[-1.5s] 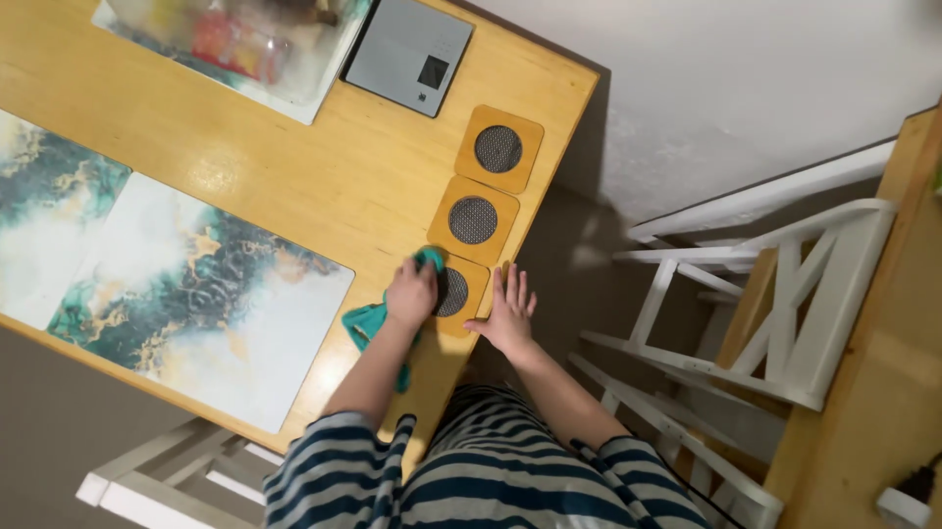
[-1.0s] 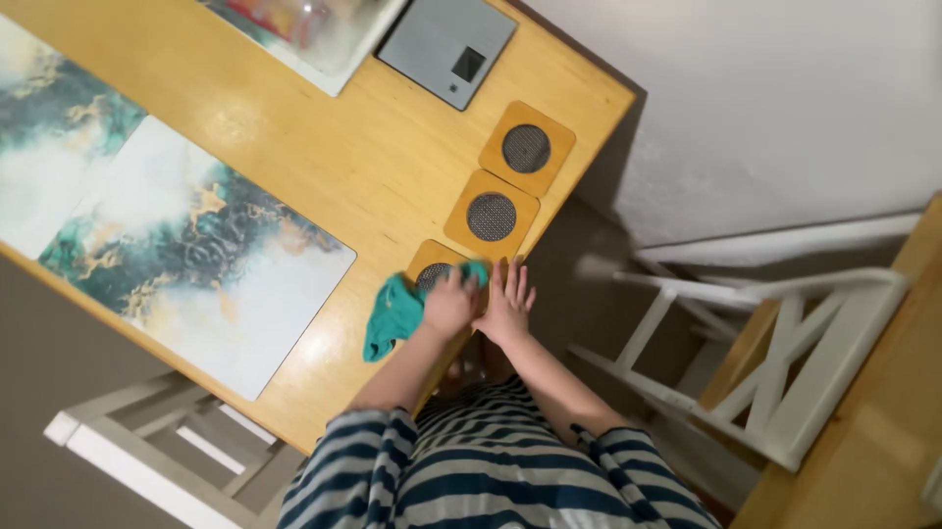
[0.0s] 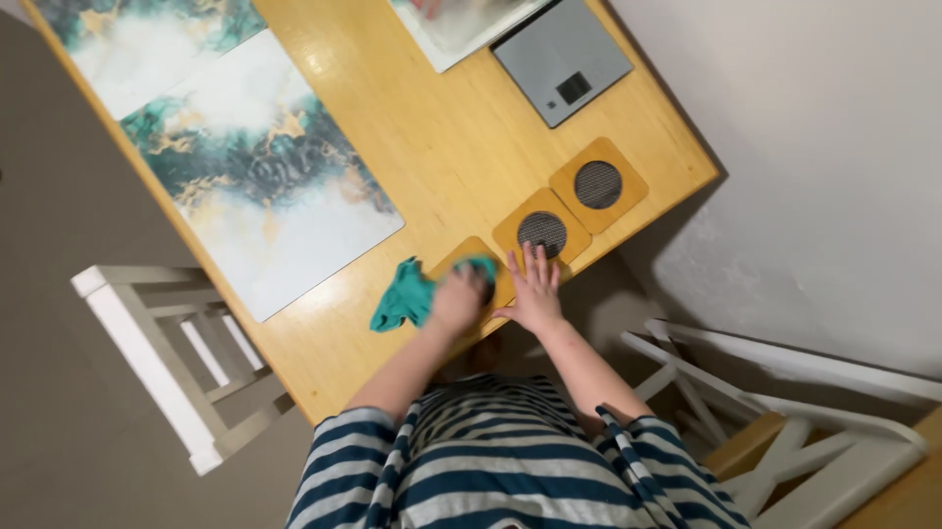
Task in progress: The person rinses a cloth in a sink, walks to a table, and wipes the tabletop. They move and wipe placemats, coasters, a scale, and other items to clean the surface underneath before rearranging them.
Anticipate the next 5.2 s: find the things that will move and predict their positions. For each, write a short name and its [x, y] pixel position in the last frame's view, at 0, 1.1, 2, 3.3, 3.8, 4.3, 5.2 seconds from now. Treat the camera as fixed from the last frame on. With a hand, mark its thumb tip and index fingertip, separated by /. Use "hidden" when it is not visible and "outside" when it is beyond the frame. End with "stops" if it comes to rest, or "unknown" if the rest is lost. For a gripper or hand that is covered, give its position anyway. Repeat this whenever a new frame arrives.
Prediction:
teal cloth: [418, 294] [356, 346] [383, 309] [494, 245] [454, 268] [404, 297] [424, 302]
square wooden coaster with mesh center: [471, 276] [446, 302] [412, 149] stops
square wooden coaster with mesh center: [542, 235] [542, 235] [542, 235] [542, 235] [542, 235] [533, 280] [357, 70]
left hand: [481, 294]/[479, 272] [409, 331]/[403, 309] [407, 274]/[395, 262] [563, 229]/[567, 212] [516, 255]/[520, 236] [466, 280]/[456, 266] [359, 120]/[354, 118]
right hand: [492, 316]/[511, 249] [476, 301]/[487, 284] [461, 146]/[476, 122] [545, 258]/[590, 217] [561, 240]/[584, 215] [564, 260]/[562, 252] [572, 192]/[587, 168]

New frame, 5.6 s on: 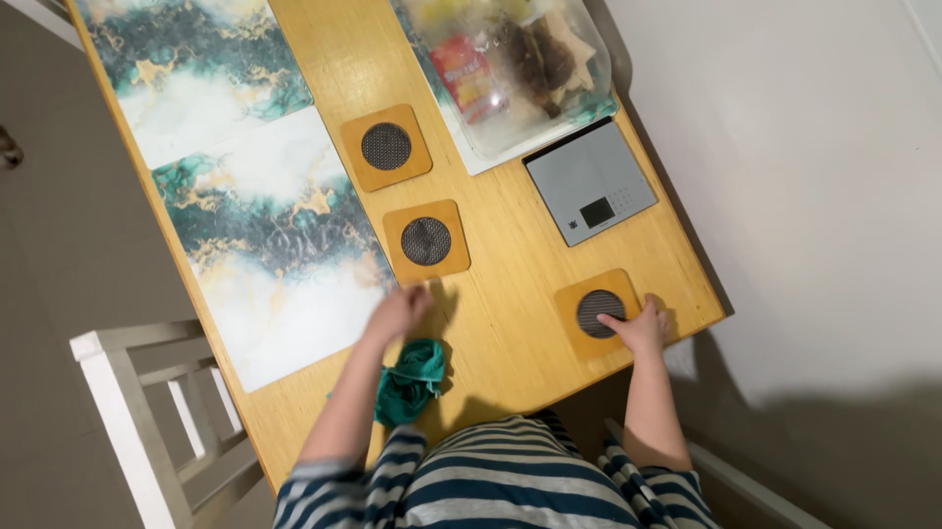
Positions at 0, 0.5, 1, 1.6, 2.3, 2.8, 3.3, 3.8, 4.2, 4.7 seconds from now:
teal cloth: [411, 382] [379, 383] [388, 360] [399, 381] [336, 420] [340, 456] [361, 442] [282, 463] [416, 450] [430, 419]
square wooden coaster with mesh center: [601, 313] [457, 340] [444, 343] [444, 343] [449, 354] [452, 350] [457, 338] [475, 318] [483, 285] [460, 287]
left hand: [429, 298]/[418, 290] [396, 356]/[388, 332] [446, 324]/[448, 304] [477, 382]/[478, 356] [409, 398]/[411, 373] [404, 432]/[406, 412] [356, 434]/[344, 415] [321, 436]/[288, 424] [431, 454]/[426, 422] [477, 420]/[467, 388]
right hand: [600, 316]/[647, 294] [487, 340]/[498, 313] [469, 367]/[487, 315] [479, 381]/[486, 329] [482, 384]/[471, 333] [495, 379]/[462, 315] [465, 395]/[450, 370] [490, 365]/[479, 343] [487, 338]/[483, 316] [633, 357]/[658, 331]

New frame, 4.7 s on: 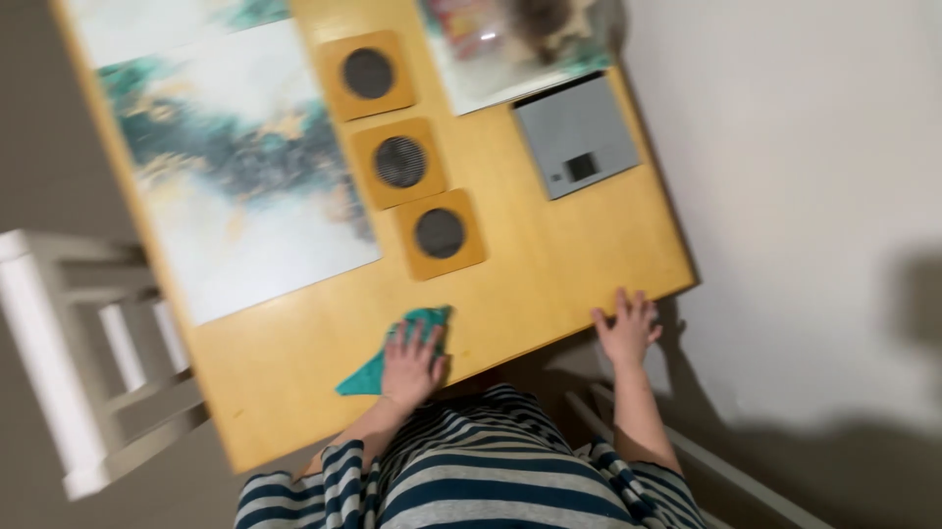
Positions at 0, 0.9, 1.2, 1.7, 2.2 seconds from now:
teal cloth: [397, 353] [528, 279] [477, 159] [514, 179] [586, 168]
gray digital kitchen scale: [575, 135] [575, 135] [575, 135] [601, 123] [663, 168]
left hand: [443, 356]/[435, 323] [555, 287]/[562, 267] [493, 169]/[479, 141] [517, 191]/[516, 158] [627, 189]/[630, 168]
right hand: [595, 309]/[621, 287] [609, 240]/[610, 228] [583, 195]/[573, 192] [609, 178]/[608, 175] [670, 247]/[672, 238]

